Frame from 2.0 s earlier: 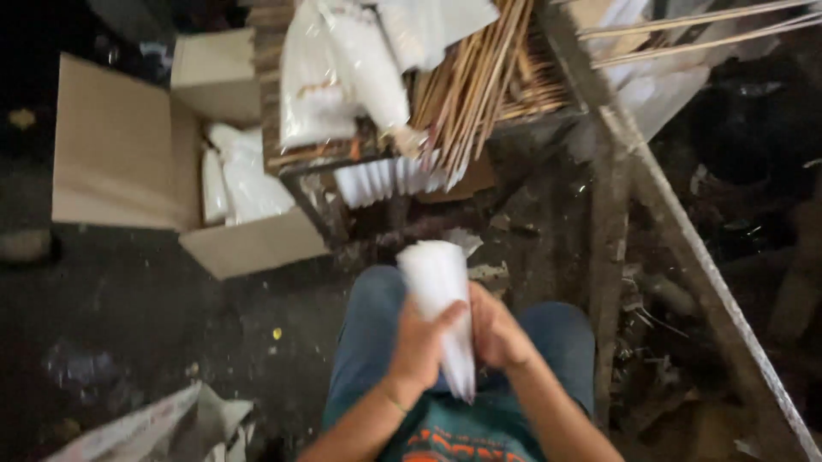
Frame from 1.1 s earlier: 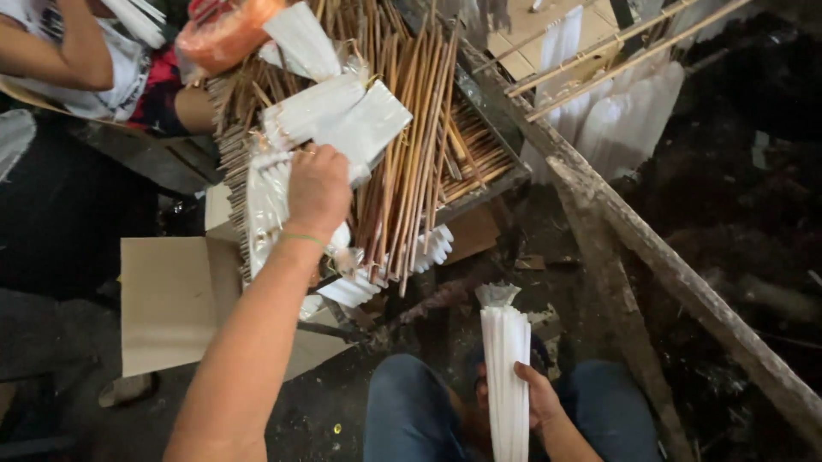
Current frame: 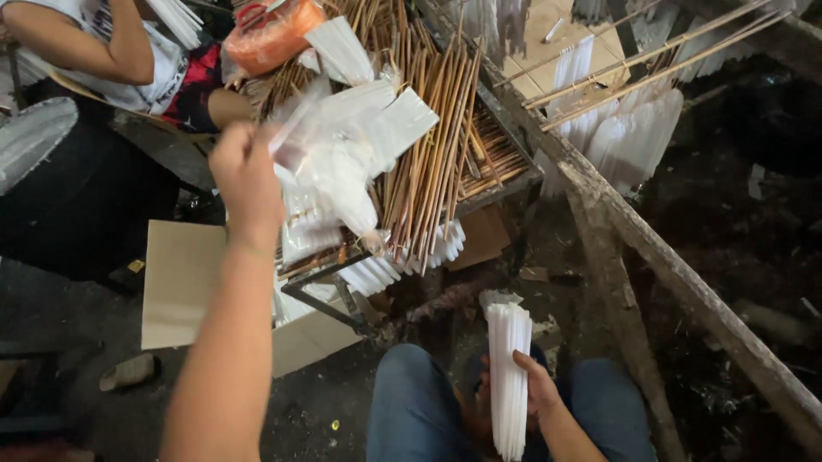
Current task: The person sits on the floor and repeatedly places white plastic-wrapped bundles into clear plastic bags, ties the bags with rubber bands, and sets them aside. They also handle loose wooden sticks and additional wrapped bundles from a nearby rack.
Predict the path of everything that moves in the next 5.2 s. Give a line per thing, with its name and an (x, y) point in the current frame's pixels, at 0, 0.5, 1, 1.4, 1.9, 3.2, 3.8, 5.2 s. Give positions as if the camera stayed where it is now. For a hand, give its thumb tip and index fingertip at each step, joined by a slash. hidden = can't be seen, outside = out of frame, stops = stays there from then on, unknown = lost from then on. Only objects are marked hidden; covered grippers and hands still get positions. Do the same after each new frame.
bundle of white candles: (509, 379) (516, 390) (501, 403) (512, 402) (509, 401) (505, 406) (507, 426) (487, 451)
clear plastic bag: (308, 126) (414, 440) (412, 443) (412, 446) (408, 442) (451, 387) (442, 373) (449, 369)
left hand: (269, 127)/(269, 153) (389, 415)/(389, 436) (396, 455)/(399, 441) (419, 442)/(411, 448) (414, 456)/(410, 458) (442, 387)/(443, 385) (421, 380)/(426, 353) (451, 412)/(457, 378)
right hand: (515, 351)/(484, 357) (528, 373)/(481, 376) (510, 386)/(472, 371) (522, 381)/(482, 367) (518, 378)/(480, 367) (518, 392)/(475, 382) (518, 400)/(469, 401) (479, 389)/(463, 419)

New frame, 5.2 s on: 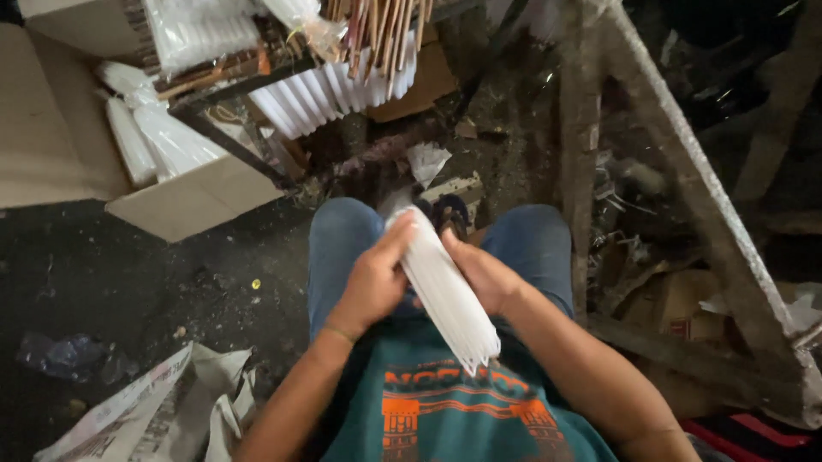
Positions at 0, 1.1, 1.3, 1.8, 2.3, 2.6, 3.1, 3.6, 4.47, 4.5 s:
bundle of white candles: (443, 289) (277, 254) (303, 249) (338, 220) (308, 238) (317, 260) (323, 278) (331, 249) (339, 234) (337, 233)
clear plastic bag: (405, 216) (278, 257) (301, 246) (335, 212) (298, 227) (309, 255) (324, 271) (334, 255) (341, 238) (339, 238)
left hand: (408, 257)/(417, 223) (256, 295)/(232, 211) (284, 268)/(258, 190) (316, 240)/(279, 195) (346, 272)/(324, 249) (337, 275)/(313, 239) (316, 251)/(315, 248) (356, 311)/(353, 313) (377, 260)/(387, 266) (377, 260)/(386, 266)
right hand: (436, 234)/(413, 264) (319, 227)/(299, 198) (371, 185)/(353, 168) (345, 247)/(355, 204) (339, 292)/(340, 275) (337, 276)/(323, 247) (325, 269)/(312, 238) (374, 300)/(365, 306) (380, 294)/(374, 294) (380, 296)/(376, 294)

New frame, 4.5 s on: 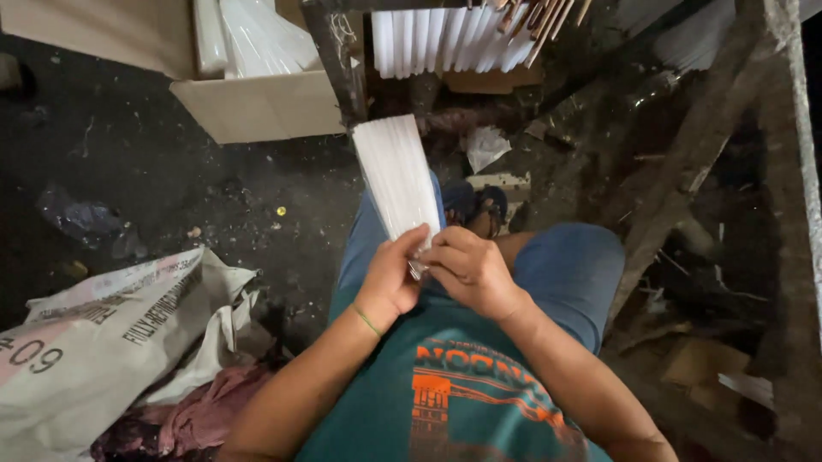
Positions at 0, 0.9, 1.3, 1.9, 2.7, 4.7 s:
left hand: (426, 226)/(429, 235) (422, 215)/(429, 228) (429, 220)/(438, 234) (418, 240)/(431, 274) (422, 247)/(431, 274) unknown
right hand: (428, 263)/(425, 260) (429, 265)/(427, 263) (423, 300)/(428, 301) (415, 273)/(427, 286) (429, 264)/(444, 277) outside

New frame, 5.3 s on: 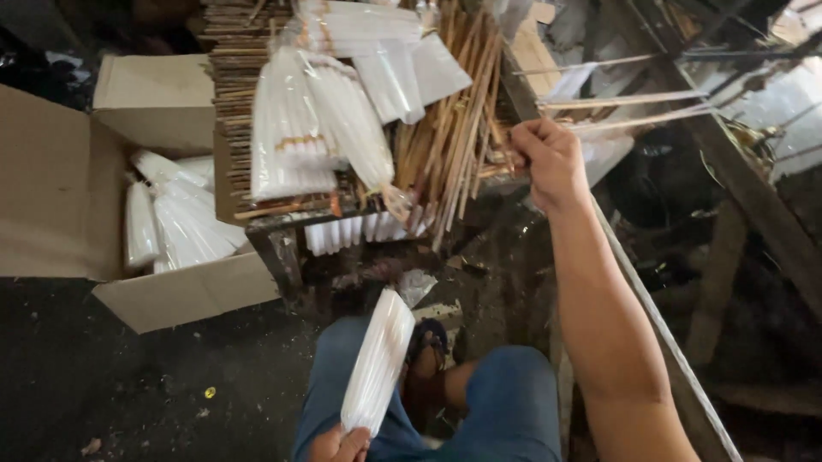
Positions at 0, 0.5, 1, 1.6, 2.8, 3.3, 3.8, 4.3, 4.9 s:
bundle of white candles: (378, 363) (380, 365) (382, 366) (388, 346) (399, 380) (388, 422) (394, 399) (393, 398) (388, 428)
clear plastic bag: (378, 363) (380, 365) (382, 366) (388, 348) (399, 380) (385, 424) (392, 400) (391, 400) (385, 429)
yellow rubber band: hidden hidden (498, 126) (421, 380) hidden hidden (361, 453) (365, 425) hidden
right hand: (519, 128)/(517, 134) (470, 106)/(465, 98) (504, 126)/(500, 123) (421, 376)/(422, 375) (355, 413)/(363, 417) (330, 431)/(336, 423) (379, 450)/(371, 446) (380, 433)/(373, 441) (373, 407)/(378, 411)

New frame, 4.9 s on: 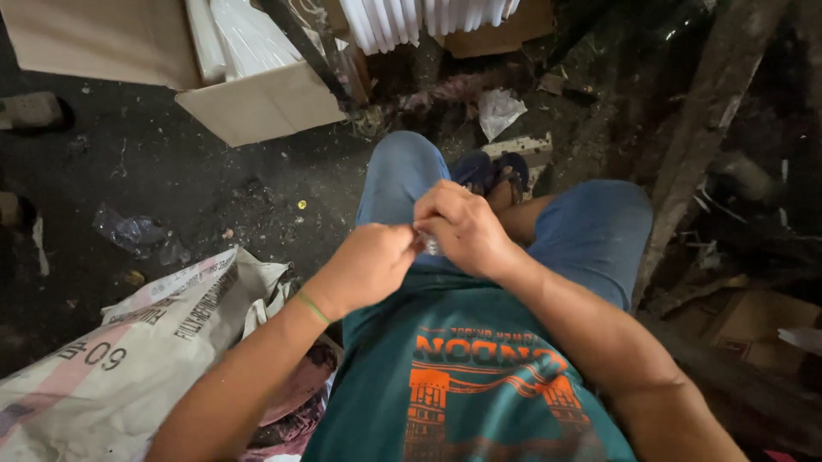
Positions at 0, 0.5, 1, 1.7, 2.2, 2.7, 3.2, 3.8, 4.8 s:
bundle of white candles: (433, 243) (439, 242) (397, 207) (376, 206) (386, 231) (391, 242) (401, 235) (388, 220) (389, 225)
clear plastic bag: (430, 243) (436, 242) (393, 209) (376, 208) (390, 237) (394, 245) (403, 239) (390, 223) (391, 229)
yellow rubber band: hidden hidden (382, 236) (385, 232) (398, 232) (400, 221) (401, 220) (402, 228) hidden
left hand: (415, 248)/(407, 256) (400, 242)/(382, 261) (374, 230)/(374, 239) (380, 233)/(378, 241) (386, 239)/(380, 265) (386, 247)/(397, 223) (394, 220)/(398, 229) (397, 229)/(398, 235) (371, 211)/(372, 210)
right hand: (417, 221)/(421, 224) (375, 233)/(360, 224) (398, 244)/(390, 219) (390, 230)/(382, 232) (409, 212)/(413, 222) (404, 211)/(401, 202) (406, 226)/(401, 236) (408, 225)/(393, 235) (391, 245)/(395, 242)

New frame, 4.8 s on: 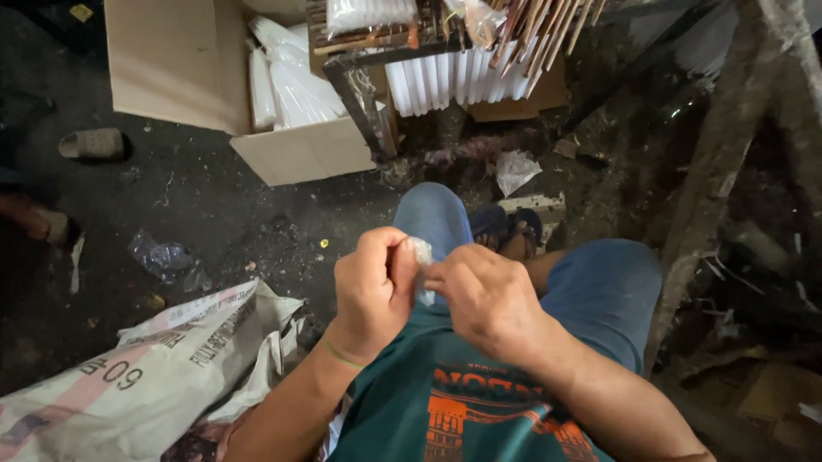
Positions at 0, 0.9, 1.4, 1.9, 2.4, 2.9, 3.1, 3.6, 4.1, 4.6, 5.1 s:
bundle of white candles: (420, 259) (430, 271) (427, 248) (430, 240) (434, 238) (433, 253) (426, 253) (446, 241) (348, 222) (274, 54) hidden
clear plastic bag: (421, 263) (430, 273) (427, 248) (430, 240) (434, 238) (434, 257) (427, 257) (448, 239) (346, 219) (274, 54) hidden
yellow rubber band: hidden hidden hidden hidden (457, 253) (442, 255) (437, 259) (504, 198) hidden hidden hidden
left hand: (406, 245)/(406, 245) (419, 247)/(425, 248) (437, 251)/(443, 260) (443, 248)/(444, 253) (448, 256)/(460, 249) (422, 252)/(422, 260) (408, 242)/(409, 254) (427, 265)/(388, 215) (355, 250)/(359, 252) (329, 126)/(304, 118) (443, 209)/(423, 183)
right hand: (421, 277)/(423, 275) (431, 234)/(432, 236) (444, 261)/(437, 266) (448, 257)/(445, 256) (465, 246)/(468, 261) (454, 252)/(446, 263) (448, 256)/(442, 266) (450, 247)/(471, 221) (439, 231)/(442, 204) (496, 254)/(495, 264) (480, 250)/(479, 255)

